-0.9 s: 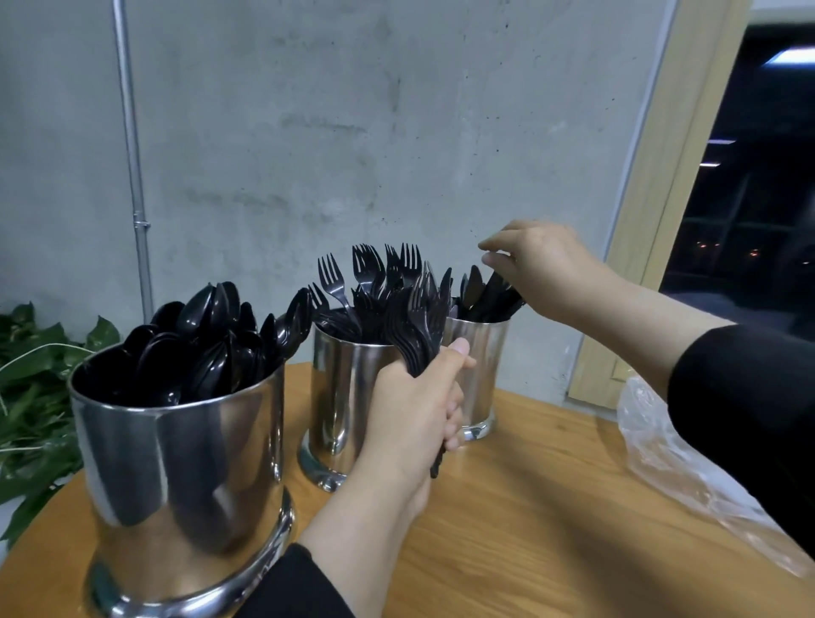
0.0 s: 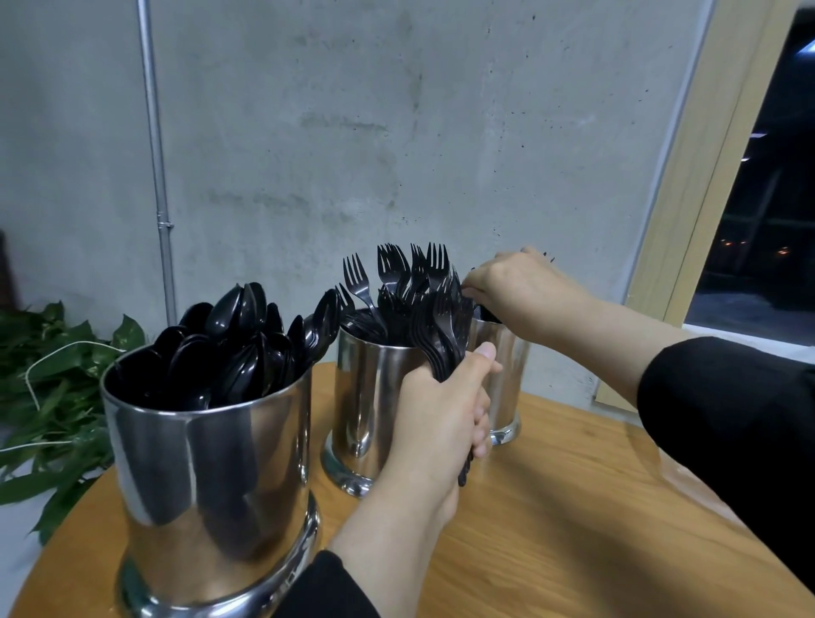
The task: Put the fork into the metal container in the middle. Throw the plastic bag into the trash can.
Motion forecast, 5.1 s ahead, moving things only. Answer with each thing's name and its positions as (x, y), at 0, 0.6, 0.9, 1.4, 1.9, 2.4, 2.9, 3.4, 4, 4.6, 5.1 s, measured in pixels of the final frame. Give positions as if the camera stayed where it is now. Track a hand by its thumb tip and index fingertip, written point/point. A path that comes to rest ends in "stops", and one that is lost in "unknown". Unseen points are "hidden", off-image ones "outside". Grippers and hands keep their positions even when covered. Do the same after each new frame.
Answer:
bunch of black plastic forks: (448, 363) (508, 406) (538, 434) (504, 338) (416, 233) (405, 299) (417, 306) (417, 306) hidden hidden hidden
clear plastic bag with green print: (700, 484) (700, 484) (700, 484) (700, 484) (700, 484) (700, 484) (700, 484) (700, 484) (700, 484) outside hidden
left hand: (488, 352)/(501, 378) (541, 400)/(541, 443) (572, 453)/(565, 486) (540, 341)/(534, 375) (408, 324)/(391, 268) (437, 327)/(396, 265) (443, 327)/(401, 257) (492, 353)/(501, 308) outside/(771, 404) outside outside
right hand: (480, 288)/(483, 297) (497, 359)/(494, 339) (523, 386)/(532, 400) (503, 279)/(502, 295) (449, 170)/(461, 185) (413, 256)/(432, 281) (412, 250)/(417, 231) (598, 317)/(578, 302) outside outside unknown

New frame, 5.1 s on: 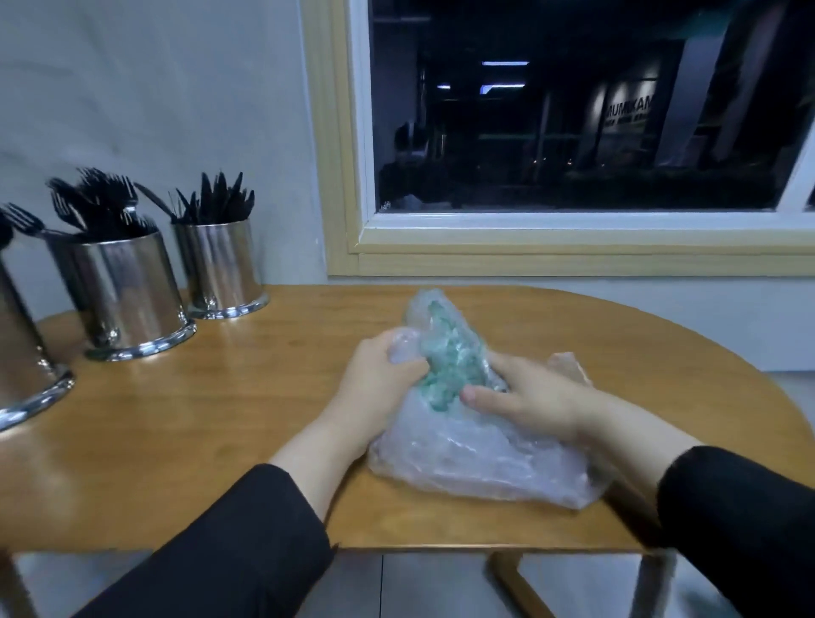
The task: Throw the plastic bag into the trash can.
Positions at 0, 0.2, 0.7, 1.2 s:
clear plastic bag with green print: (471, 414) (544, 498) outside outside
left hand: (419, 371)/(428, 357) (478, 375)/(485, 326) outside outside
right hand: (452, 391)/(444, 370) (487, 486)/(478, 419) outside outside

